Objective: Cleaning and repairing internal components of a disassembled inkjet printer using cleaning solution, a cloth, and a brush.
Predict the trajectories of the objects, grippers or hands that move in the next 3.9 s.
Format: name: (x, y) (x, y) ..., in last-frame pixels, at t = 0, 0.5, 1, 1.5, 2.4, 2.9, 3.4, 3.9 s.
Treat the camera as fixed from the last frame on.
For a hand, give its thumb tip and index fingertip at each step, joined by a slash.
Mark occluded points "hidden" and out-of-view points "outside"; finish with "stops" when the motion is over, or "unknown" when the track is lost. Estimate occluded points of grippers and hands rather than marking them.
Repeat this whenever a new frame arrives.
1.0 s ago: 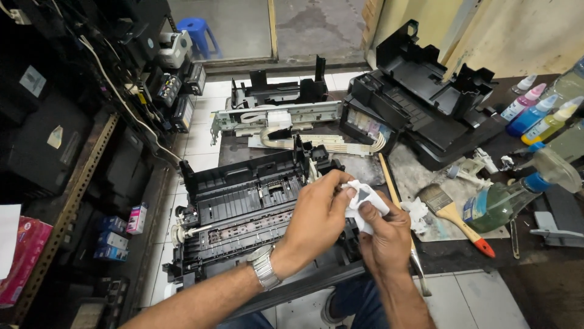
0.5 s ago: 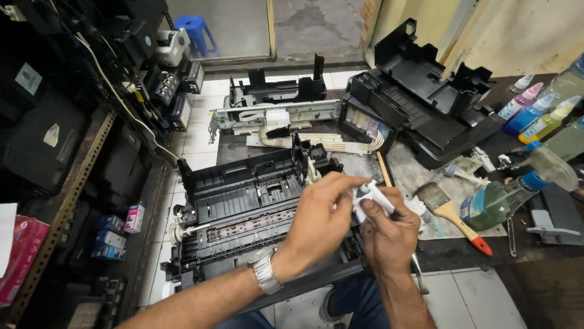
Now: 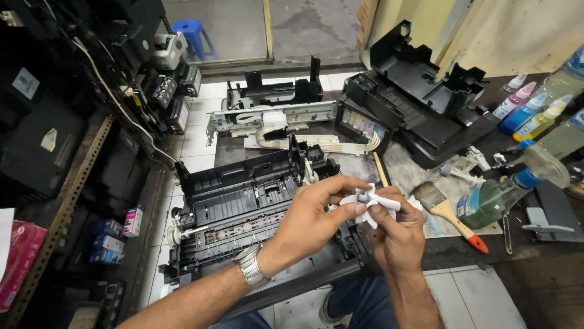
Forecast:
small gray rubber roller: (362, 196) (362, 195) (357, 194) (352, 188) (347, 185) (354, 184) (358, 184) (354, 189)
white cleaning tissue: (374, 206) (383, 204) (378, 203) (365, 195) (371, 191) (360, 192) (363, 191) (354, 212)
left hand: (365, 207)/(371, 184) (358, 201)/(361, 186) (355, 197)/(354, 191) (348, 191)/(343, 192) (336, 183)/(338, 197) (344, 178)/(342, 194) (347, 181)/(345, 176) (351, 189)/(350, 180)
right hand: (372, 206)/(374, 200) (376, 204)/(378, 186) (368, 195)/(360, 186) (384, 173)/(353, 182) (386, 175)/(364, 170) (347, 196)/(357, 168) (348, 191)/(358, 171) (356, 192)/(356, 179)

